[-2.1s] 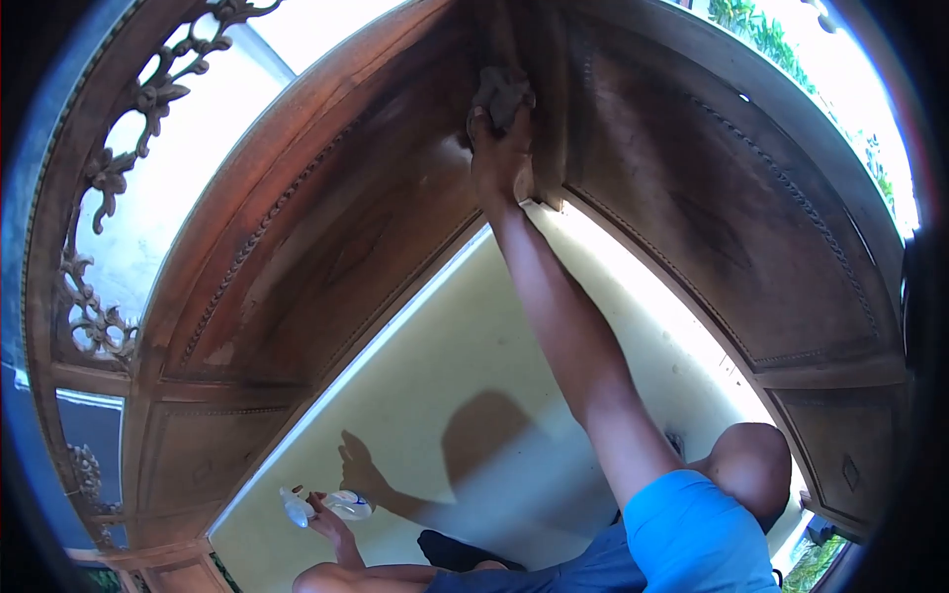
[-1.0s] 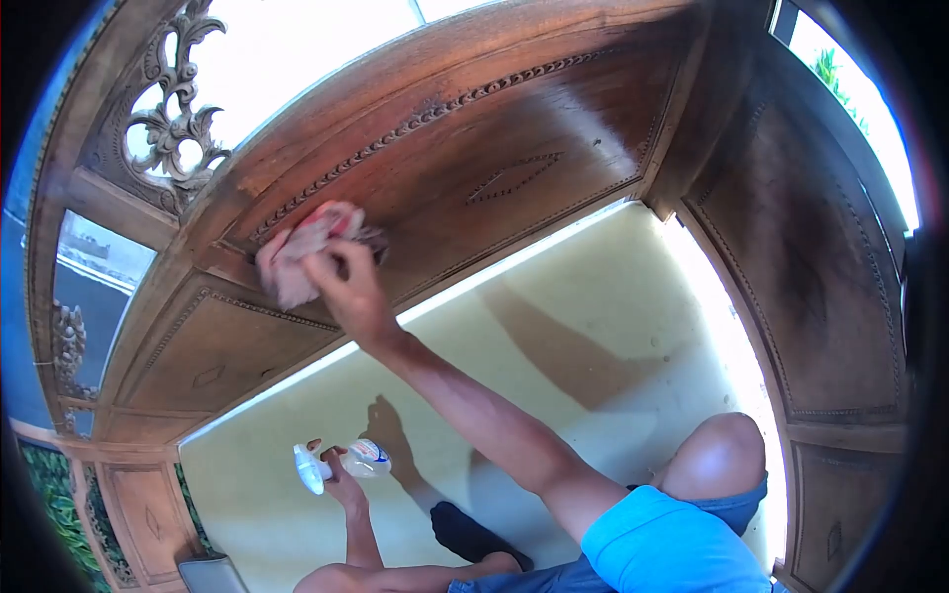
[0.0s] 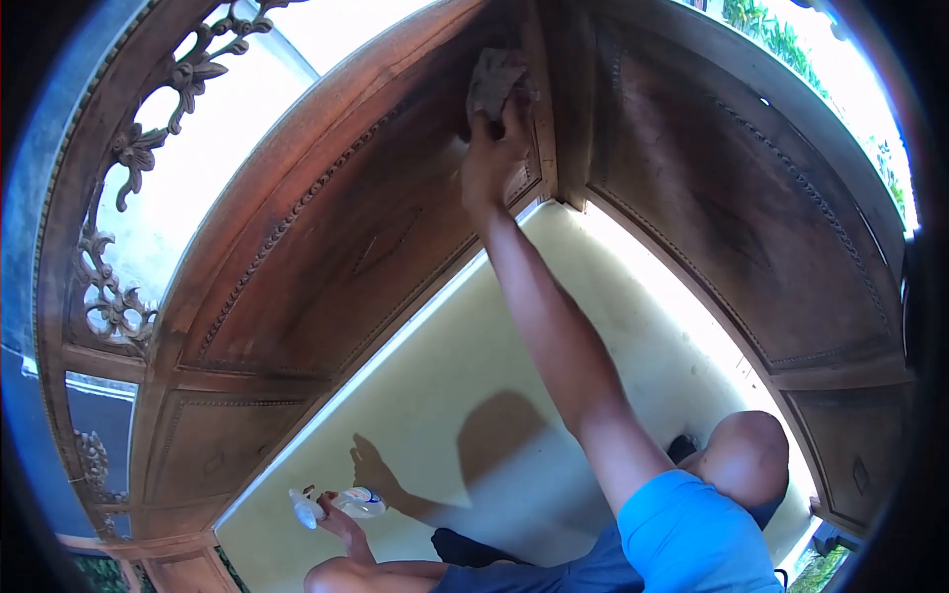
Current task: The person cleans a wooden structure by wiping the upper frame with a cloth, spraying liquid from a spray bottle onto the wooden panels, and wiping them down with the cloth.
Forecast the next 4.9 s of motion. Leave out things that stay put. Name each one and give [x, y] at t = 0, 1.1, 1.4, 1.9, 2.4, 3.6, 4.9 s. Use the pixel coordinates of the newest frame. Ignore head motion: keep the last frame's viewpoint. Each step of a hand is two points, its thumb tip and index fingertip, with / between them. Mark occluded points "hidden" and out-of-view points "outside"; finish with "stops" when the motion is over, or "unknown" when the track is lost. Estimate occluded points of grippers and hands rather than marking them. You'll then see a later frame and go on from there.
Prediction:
pink checked cloth: [498, 83] [245, 373] [314, 378] [354, 376] [280, 387] [365, 359] [508, 18]
clear spray bottle with white trigger: [341, 504] [338, 508] [336, 508] [337, 507] [339, 507] [339, 507] [375, 487]
left hand: [322, 473]/[307, 464] [328, 503]/[312, 498] [328, 502]/[314, 497] [327, 501]/[315, 497] [330, 503]/[315, 498] [328, 501]/[314, 496] [364, 480]/[357, 470]
right hand: [480, 110]/[503, 83] [266, 394]/[244, 389] [331, 397]/[318, 395] [364, 365]/[361, 366] [278, 385]/[282, 371] [376, 371]/[360, 369] [523, 18]/outside

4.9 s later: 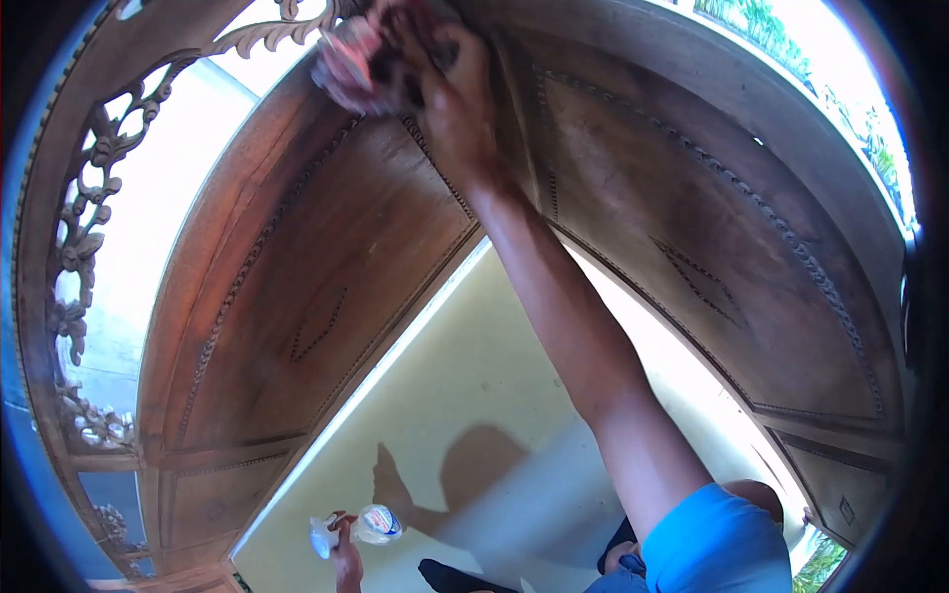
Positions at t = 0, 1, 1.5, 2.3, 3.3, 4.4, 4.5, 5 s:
pink checked cloth: [378, 62] [447, 285] [486, 248] [446, 90] [371, 10] [479, 233] [467, 249] [371, 367]
clear spray bottle with white trigger: [359, 529] [375, 544] [374, 542] [375, 546] [366, 537] [365, 540] [368, 542] [364, 549]
left hand: [348, 524]/[341, 515] [355, 525]/[351, 517] [354, 522]/[351, 514] [378, 515]/[376, 507] [357, 521]/[357, 514] [360, 533]/[351, 521] [363, 538]/[355, 526] [366, 548]/[359, 540]
right hand: [394, 59]/[410, 25] [454, 284]/[453, 273] [490, 267]/[511, 226] [444, 108]/[455, 62] [430, 32]/outside [458, 238]/[482, 224] [444, 253]/[472, 239] [361, 379]/[377, 358]

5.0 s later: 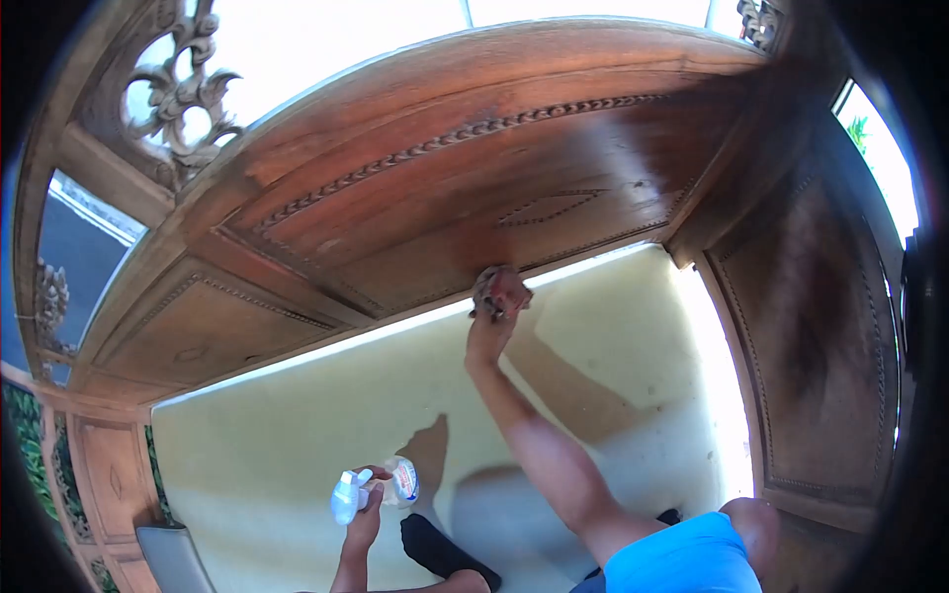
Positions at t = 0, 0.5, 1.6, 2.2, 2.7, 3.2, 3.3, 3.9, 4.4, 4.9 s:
pink checked cloth: [500, 291] [310, 319] [521, 274] [600, 205] [578, 216] [586, 229] [588, 233] [569, 243] [586, 256] hidden
clear spray bottle with white trigger: [380, 486] [372, 487] [351, 423] [411, 396] [397, 395] [416, 391] [418, 391] [395, 361] [326, 449] [326, 449]
left hand: [382, 486]/[379, 474] [377, 486]/[372, 471] [379, 403]/[389, 358] [508, 323]/[480, 306] [475, 326]/[462, 314] [509, 325]/[491, 315] [509, 326]/[493, 313] [452, 317]/[450, 294] [317, 431]/[317, 419] [281, 450]/[280, 438]
right hand: [483, 296]/[509, 285] [316, 348]/[316, 311] [535, 295]/[507, 255] [609, 236]/[591, 178] [608, 242]/[576, 197] [625, 239]/[575, 198] [626, 237]/[576, 198] [623, 237]/[564, 208] [635, 249]/[590, 227] unknown

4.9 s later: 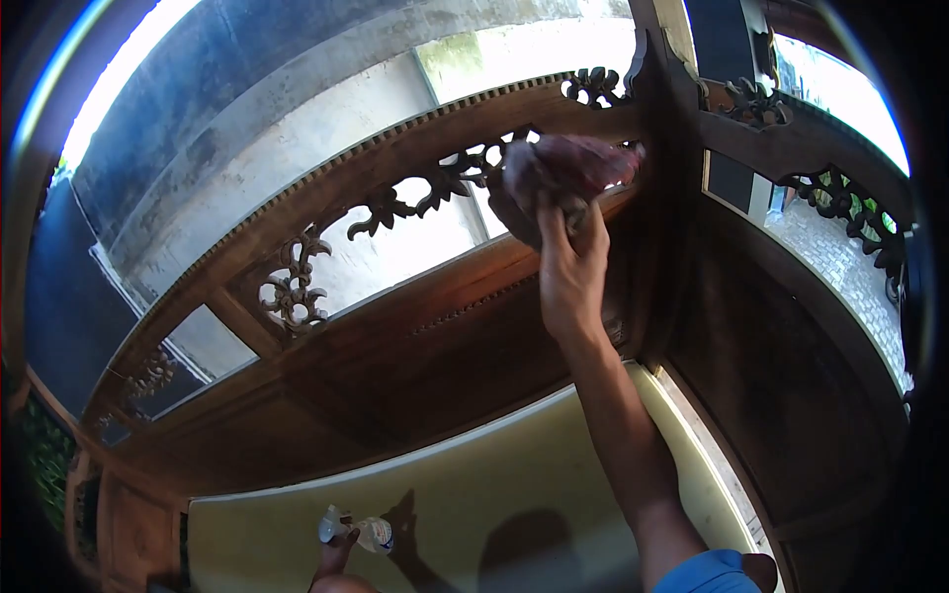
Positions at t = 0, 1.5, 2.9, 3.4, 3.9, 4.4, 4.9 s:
pink checked cloth: [560, 178] hidden hidden hidden hidden [636, 191] [667, 165]

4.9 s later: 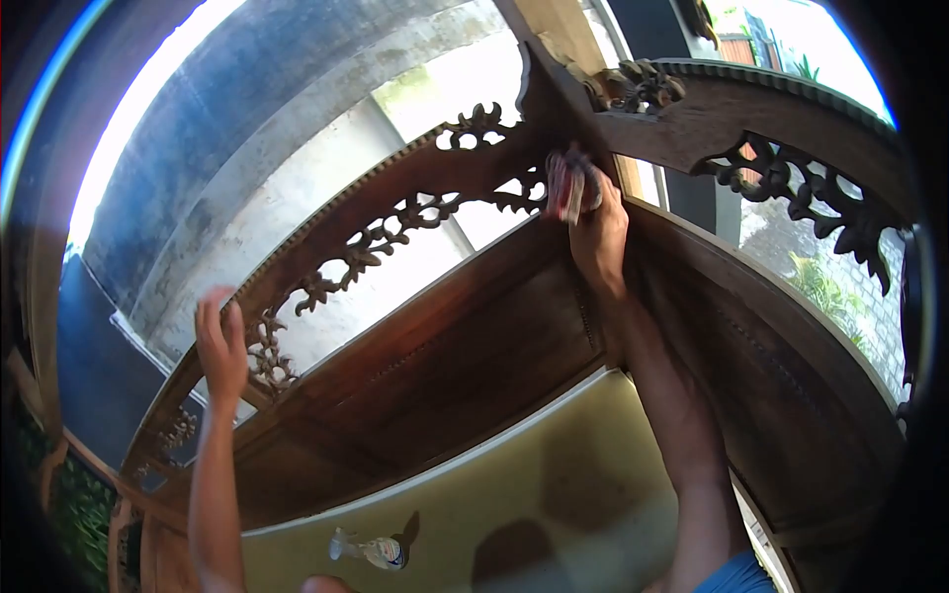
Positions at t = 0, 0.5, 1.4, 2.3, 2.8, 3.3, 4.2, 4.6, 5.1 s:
pink checked cloth: [569, 185] [546, 204] [461, 133] [504, 146] [528, 151] [434, 228] [308, 247] [418, 169] [440, 155]
left hand: [238, 311]/[235, 298] [220, 285]/[222, 308] [220, 286]/[219, 304] [220, 293]/[219, 290] [220, 292]/[219, 290] [223, 291]/[220, 302] [221, 286]/[224, 310] [222, 285]/[224, 310] [224, 301]/[223, 322]
right hand: [563, 204]/[571, 172] [542, 207]/[548, 171] [493, 148]/[476, 104] [518, 171]/[505, 138] [537, 150]/[521, 122] [448, 229]/[432, 192] [335, 259]/[284, 243] [422, 184]/[404, 145] [458, 176]/[423, 147]

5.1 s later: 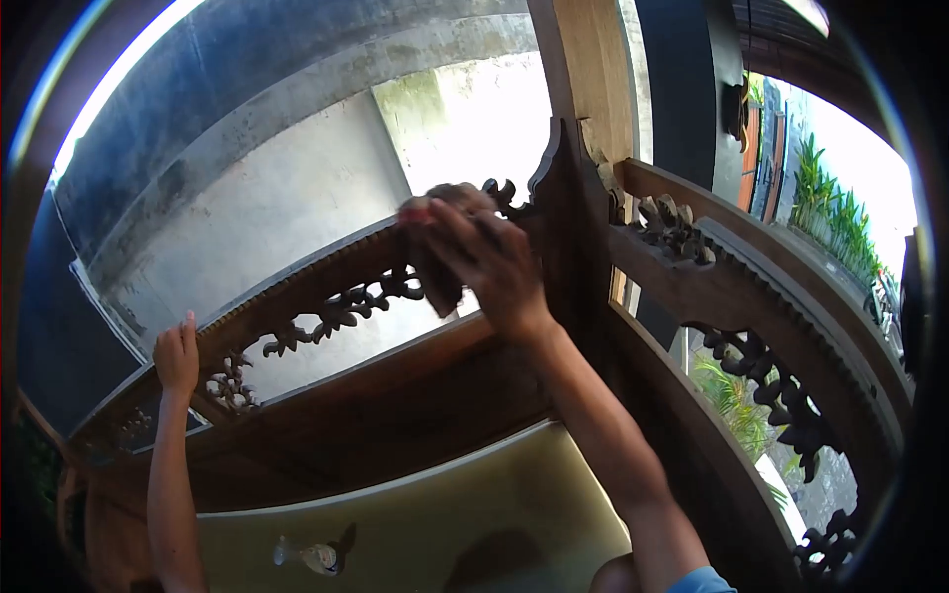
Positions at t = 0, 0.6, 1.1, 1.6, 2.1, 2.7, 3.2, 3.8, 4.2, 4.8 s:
pink checked cloth: [442, 240] [537, 288] [307, 346] [415, 401] [505, 493] [493, 530] [488, 535] [476, 523] stops
clear spray bottle with white trigger: [310, 556] [310, 556] [310, 556] [310, 556] [310, 556] [310, 556] [296, 534] [312, 522] [300, 520] [244, 545]
left hand: [190, 319]/[186, 337] [190, 316]/[192, 330] [191, 315]/[196, 327] [190, 314]/[198, 328] [190, 333]/[185, 313] [311, 581]/[293, 580] [273, 513]/[271, 507] [297, 499]/[299, 491] [267, 490]/[272, 482] [204, 515]/[204, 505]
right hand: [455, 265]/[426, 230] [542, 297]/[547, 263] [357, 337]/[310, 309] [446, 407]/[414, 374] [510, 490]/[498, 478] [496, 523]/[485, 509] [501, 539]/[481, 517] [497, 528]/[471, 509] [509, 521]/[480, 505] [508, 523]/[476, 511]

